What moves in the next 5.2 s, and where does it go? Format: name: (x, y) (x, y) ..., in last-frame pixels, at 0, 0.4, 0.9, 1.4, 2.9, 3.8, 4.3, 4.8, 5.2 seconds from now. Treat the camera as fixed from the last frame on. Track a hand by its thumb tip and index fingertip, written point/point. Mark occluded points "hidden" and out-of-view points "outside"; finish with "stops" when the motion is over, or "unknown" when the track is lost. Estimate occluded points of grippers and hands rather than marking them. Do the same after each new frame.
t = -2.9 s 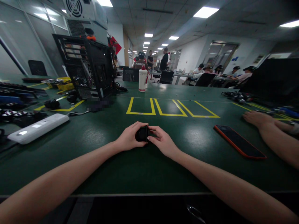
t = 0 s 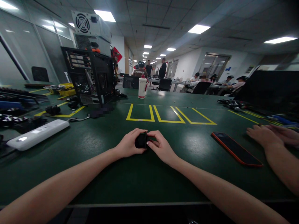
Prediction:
black computer mouse: (141, 141) (141, 140) (141, 140) (141, 140) (143, 171) (52, 176) (49, 169) (47, 163) (134, 143)
left hand: (145, 149)/(148, 132) (145, 149)/(149, 132) (145, 149)/(148, 132) (145, 149)/(148, 132) (146, 182)/(152, 161) (64, 176)/(68, 161) unknown
right hand: (149, 143)/(147, 136) (149, 143)/(147, 138) (151, 144)/(149, 140) (150, 145)/(148, 138) (161, 184)/(156, 163) unknown

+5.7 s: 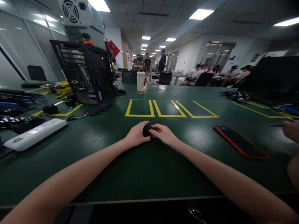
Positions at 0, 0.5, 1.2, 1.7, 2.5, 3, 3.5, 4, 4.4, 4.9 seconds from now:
right hand: (150, 132)/(148, 130) (151, 134)/(149, 123) (151, 132)/(148, 125) (151, 133)/(149, 127) (150, 134)/(149, 126) (150, 133)/(149, 128) stops

